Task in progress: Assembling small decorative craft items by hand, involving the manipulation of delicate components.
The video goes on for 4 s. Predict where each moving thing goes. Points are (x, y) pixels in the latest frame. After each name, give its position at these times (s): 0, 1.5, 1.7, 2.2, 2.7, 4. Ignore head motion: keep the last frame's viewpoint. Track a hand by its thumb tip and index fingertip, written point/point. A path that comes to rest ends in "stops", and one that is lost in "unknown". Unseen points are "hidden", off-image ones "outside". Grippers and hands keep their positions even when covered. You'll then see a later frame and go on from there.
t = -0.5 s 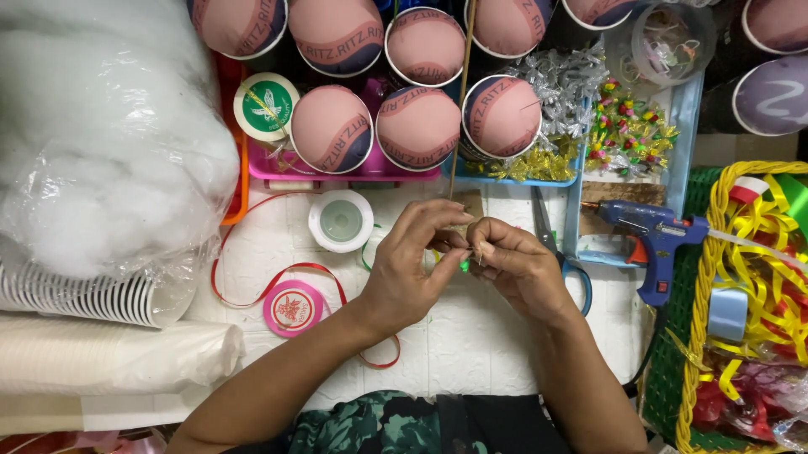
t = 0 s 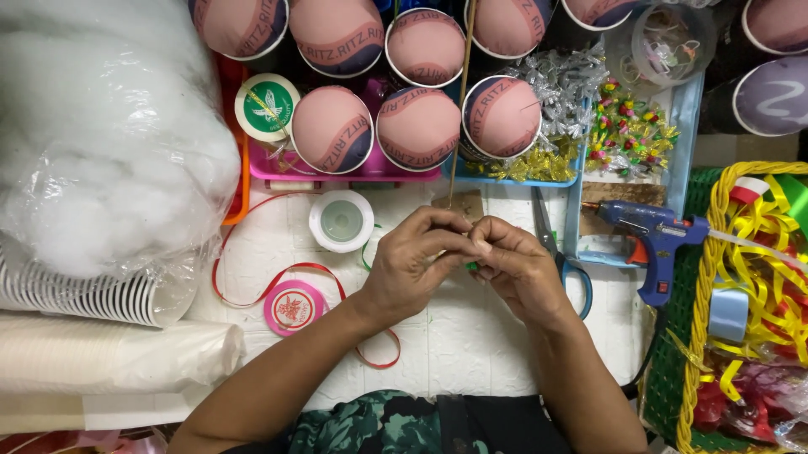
small green ornament with thin wire: (472, 265) (453, 263) (451, 262) (454, 288) (452, 292) hidden
left hand: (473, 252)/(477, 246) (448, 232)/(452, 235) (450, 230)/(452, 228) (471, 262)/(470, 253) (467, 260)/(470, 256) (467, 255)/(460, 242)
right hand: (478, 247)/(474, 253) (498, 264)/(490, 271) (495, 267)/(485, 272) (496, 257)/(484, 243) (482, 226)/(469, 214) (469, 262)/(467, 249)

